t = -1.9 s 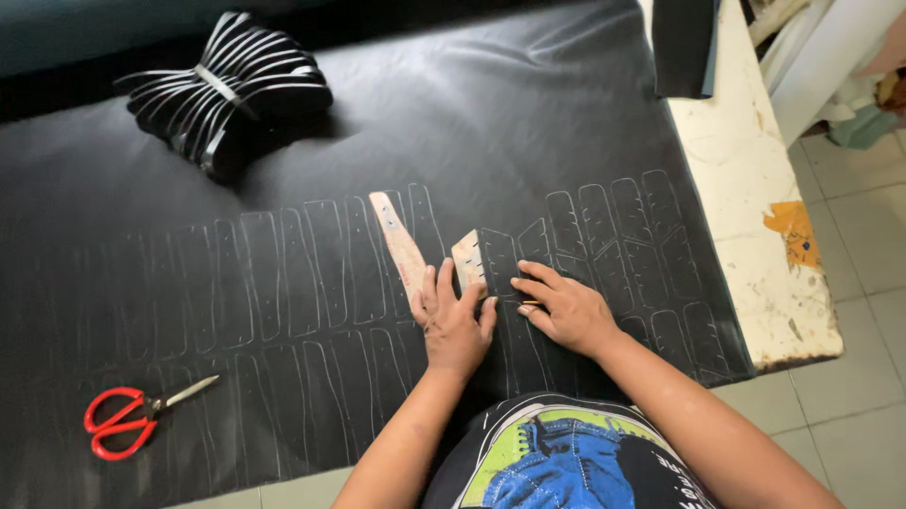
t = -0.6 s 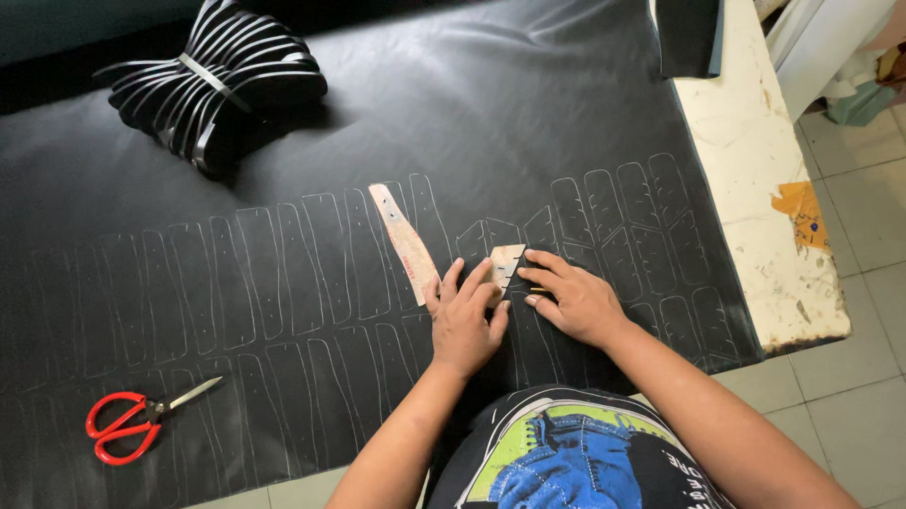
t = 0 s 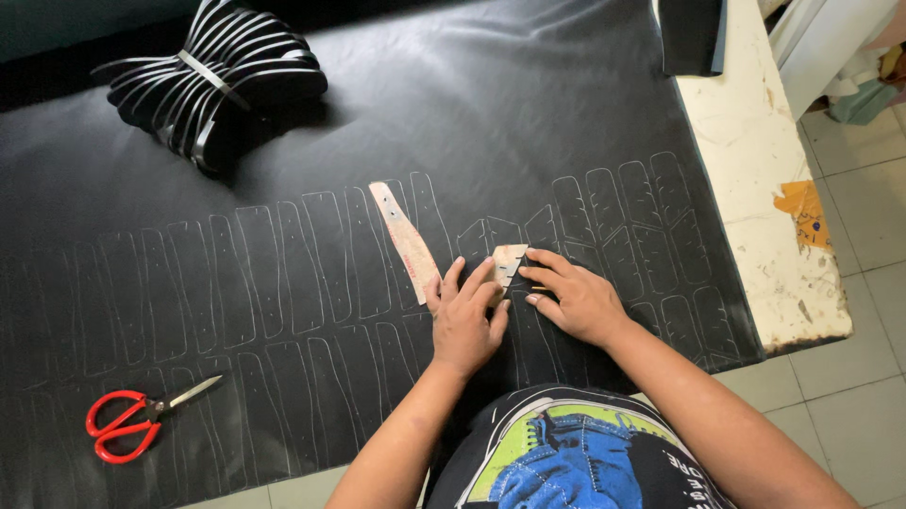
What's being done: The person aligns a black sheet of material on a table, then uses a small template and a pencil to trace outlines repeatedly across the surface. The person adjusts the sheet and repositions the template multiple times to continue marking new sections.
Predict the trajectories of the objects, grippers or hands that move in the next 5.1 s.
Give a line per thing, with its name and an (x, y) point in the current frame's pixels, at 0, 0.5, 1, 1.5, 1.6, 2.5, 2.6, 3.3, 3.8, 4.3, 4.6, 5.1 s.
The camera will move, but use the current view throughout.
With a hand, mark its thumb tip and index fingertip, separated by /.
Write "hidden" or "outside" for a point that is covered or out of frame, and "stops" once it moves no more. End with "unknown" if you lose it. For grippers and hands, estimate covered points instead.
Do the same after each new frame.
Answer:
black leather sheet: (365, 247) (365, 247) (365, 247) (365, 247) (365, 247) (313, 275) (319, 281) (373, 383) (392, 407) (385, 398) (374, 385) (402, 399)
small notched template: (505, 269) (502, 266) (497, 264) (495, 257) (496, 258) (479, 262) stops
thin yellow pencil: (541, 290) (538, 288) (534, 288) (530, 276) (531, 278) (696, 251) (705, 256) (698, 324) (703, 331) (708, 337) stops
left hand: (505, 304)/(497, 290) (502, 302)/(494, 278) (497, 301)/(489, 277) (492, 296)/(487, 269) (494, 302)/(490, 268) (491, 337)/(481, 297) (485, 338)/(476, 296) (419, 411)/(407, 387) (433, 438)/(419, 406) (419, 453)/(418, 411) (414, 445)/(414, 406) (415, 438)/(415, 400)
right hand: (531, 300)/(524, 271) (529, 300)/(521, 270) (525, 300)/(518, 272) (522, 290)/(514, 261) (524, 291)/(516, 260) (671, 259)/(700, 245) (678, 263)/(708, 247) (678, 334)/(694, 293) (692, 355)/(693, 293) (697, 365)/(701, 303) (693, 360)/(698, 299) (711, 359)/(705, 300)

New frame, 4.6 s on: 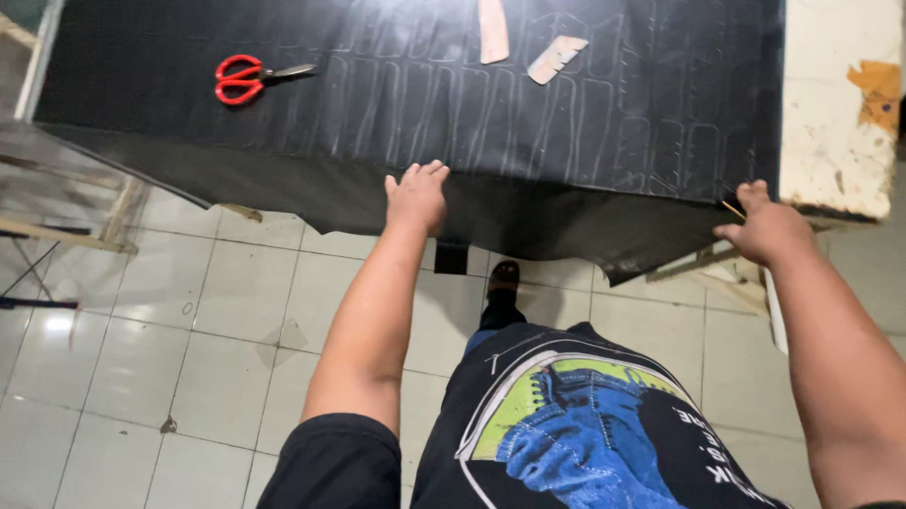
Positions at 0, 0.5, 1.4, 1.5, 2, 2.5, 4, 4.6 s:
black leather sheet: (425, 106) (441, 132) (449, 147) (451, 146) (455, 151) (459, 154) (464, 166) (480, 144)
thin yellow pencil: (733, 211) (734, 212) (728, 217) (728, 217) (730, 222) (732, 223) (743, 225) (751, 230)
left hand: (432, 191)/(444, 165) (434, 187)/(446, 164) (407, 201)/(443, 169) (408, 200)/(443, 168) (414, 206)/(443, 171) (416, 206)/(445, 172) (404, 212)/(449, 179) (464, 199)/(453, 180)
right hand: (709, 230)/(738, 173) (727, 234)/(745, 176) (722, 237)/(740, 182) (723, 236)/(739, 183) (728, 238)/(740, 186) (729, 237)/(741, 188) (734, 237)/(748, 191) (719, 238)/(747, 215)

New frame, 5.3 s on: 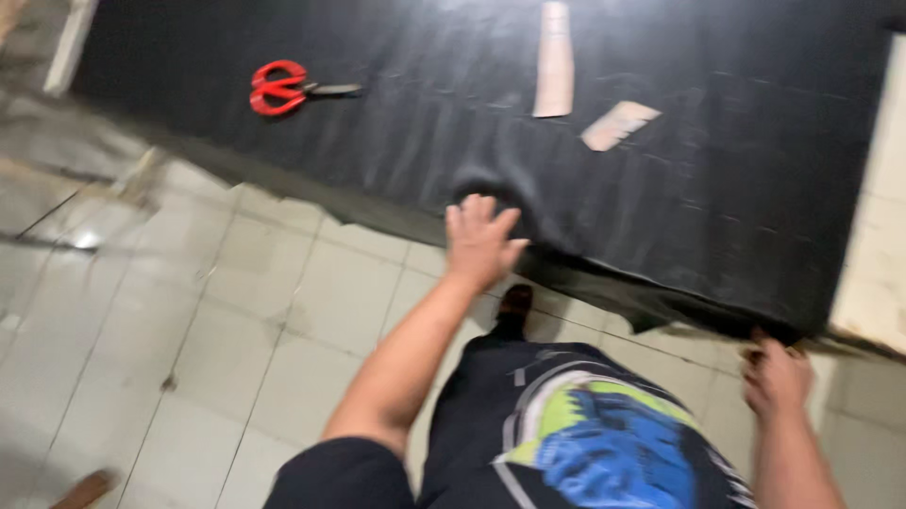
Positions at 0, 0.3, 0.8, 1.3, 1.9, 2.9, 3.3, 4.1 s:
black leather sheet: (495, 127) (525, 147) (513, 197) (513, 210) (486, 130) (484, 90) (505, 103) (490, 101)
left hand: (522, 244)/(513, 210) (529, 230)/(520, 200) (545, 278)/(542, 233) (559, 340)/(555, 306) (648, 313)/(657, 244) (604, 164)/(596, 112) (577, 234)/(569, 190) (549, 186)/(554, 153)
right hand: (757, 332)/(768, 326) (762, 335)/(783, 342) (777, 341)/(793, 346) (770, 332)/(778, 337) (836, 338)/(832, 348) (776, 132)/(776, 144) (728, 1)/(721, 10) (737, 251)/(762, 230)

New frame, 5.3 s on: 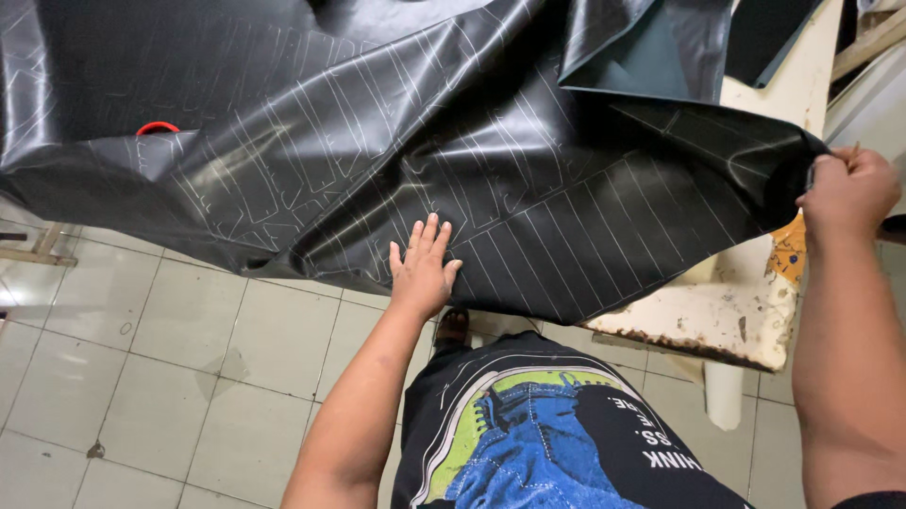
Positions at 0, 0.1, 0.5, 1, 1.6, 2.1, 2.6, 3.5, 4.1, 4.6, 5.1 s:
black leather sheet: (389, 148) (385, 148) (374, 129) (369, 130) (365, 179) (359, 147) (370, 109) (385, 124) (399, 130) stops
thin yellow pencil: hidden hidden (691, 214) hidden hidden hidden hidden (656, 254) (662, 215) (675, 216) (675, 212)
long tapered template: (425, 108) (425, 108) (425, 108) (425, 108) (425, 108) (425, 108) (425, 108) (435, 92) (433, 100) (444, 110) (444, 110)
left hand: (456, 264)/(445, 224) (457, 264)/(446, 224) (453, 261)/(442, 221) (417, 252)/(380, 208) (395, 367)/(381, 321) (389, 359)/(373, 316) (424, 251)/(407, 217) (432, 141)/(422, 121) (414, 144)/(407, 122) (487, 158)/(471, 144) (503, 165)/(480, 145)
right hand: (826, 160)/(820, 154) (813, 165)/(807, 160) (655, 233)/(675, 208) (668, 303)/(682, 313) outside/(589, 497) (559, 407)/(572, 388) (664, 309)/(688, 312) (643, 254)/(669, 230) (648, 228)/(654, 202) (664, 221)/(663, 206) (663, 216)/(664, 201)

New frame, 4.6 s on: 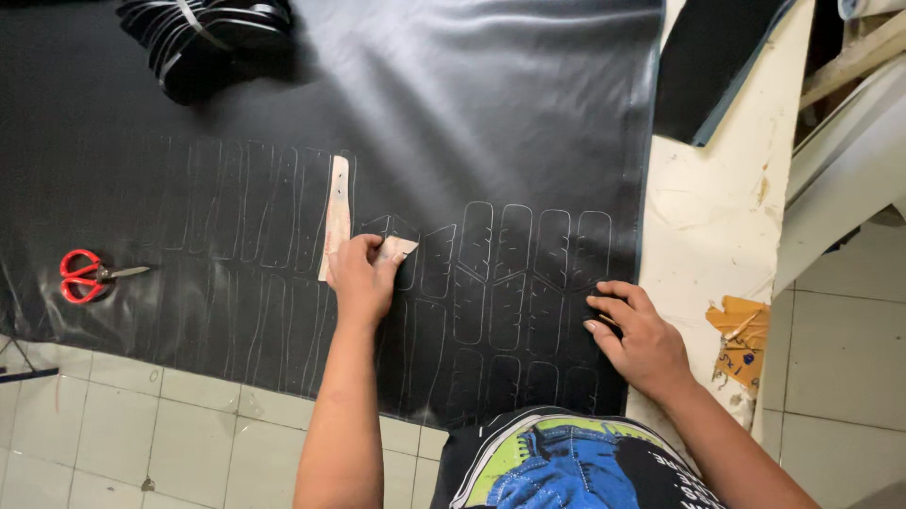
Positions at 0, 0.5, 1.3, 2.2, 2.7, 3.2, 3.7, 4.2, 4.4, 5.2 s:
small notched template: (392, 252) (396, 257) (406, 275) (601, 169) (600, 170) (601, 169) (601, 169) (601, 170) (602, 170) (599, 162)
thin yellow pencil: (606, 320) (604, 317) (601, 322) (641, 173) hidden hidden hidden hidden hidden (601, 168)
left hand: (399, 258)/(381, 243) (414, 268)/(384, 252) (416, 267)/(373, 239) (582, 201)/(583, 160) (582, 200)/(585, 159) (583, 201)/(587, 158) (583, 201)/(588, 159) (584, 201)/(588, 161) (586, 201)/(590, 160) (618, 227)/(597, 192)
right hand: (592, 327)/(595, 305) (589, 324)/(592, 301) (578, 331)/(581, 302) (610, 176)/(619, 174) (623, 198)/(618, 171) (621, 204)/(618, 171) (621, 202)/(619, 171) (616, 206)/(619, 172) (615, 207)/(618, 173) (586, 176)/(589, 186)

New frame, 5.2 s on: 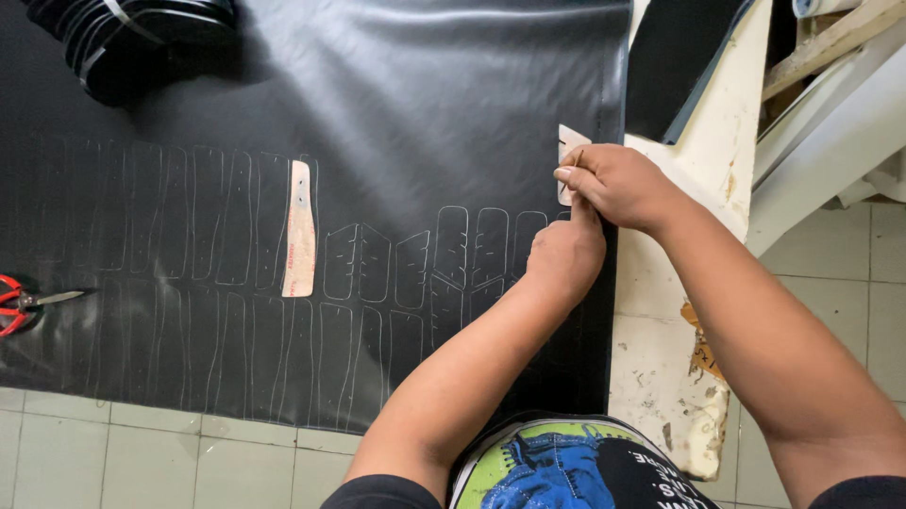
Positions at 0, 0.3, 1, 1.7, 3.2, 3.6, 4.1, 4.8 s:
small notched template: (571, 158) (570, 156) (566, 163) (573, 162) (576, 159) (577, 163) (575, 163) (547, 161)
thin yellow pencil: (575, 165) (567, 173) (575, 148) (581, 112) (579, 195) (620, 165) (606, 155) (585, 184)
left hand: (591, 223)/(569, 188) (593, 225)/(571, 194) (588, 220)/(568, 179) (564, 207)/(581, 201) (559, 193)/(564, 191) (563, 199)/(563, 192) (564, 199)/(563, 191) (529, 180)/(534, 149)
right hand: (560, 174)/(563, 184) (554, 177)/(558, 179) (568, 150)/(570, 150) (564, 118)/(566, 120) (574, 201)/(576, 196) (601, 167)/(600, 165) (593, 154)/(591, 151) (590, 187)/(579, 178)

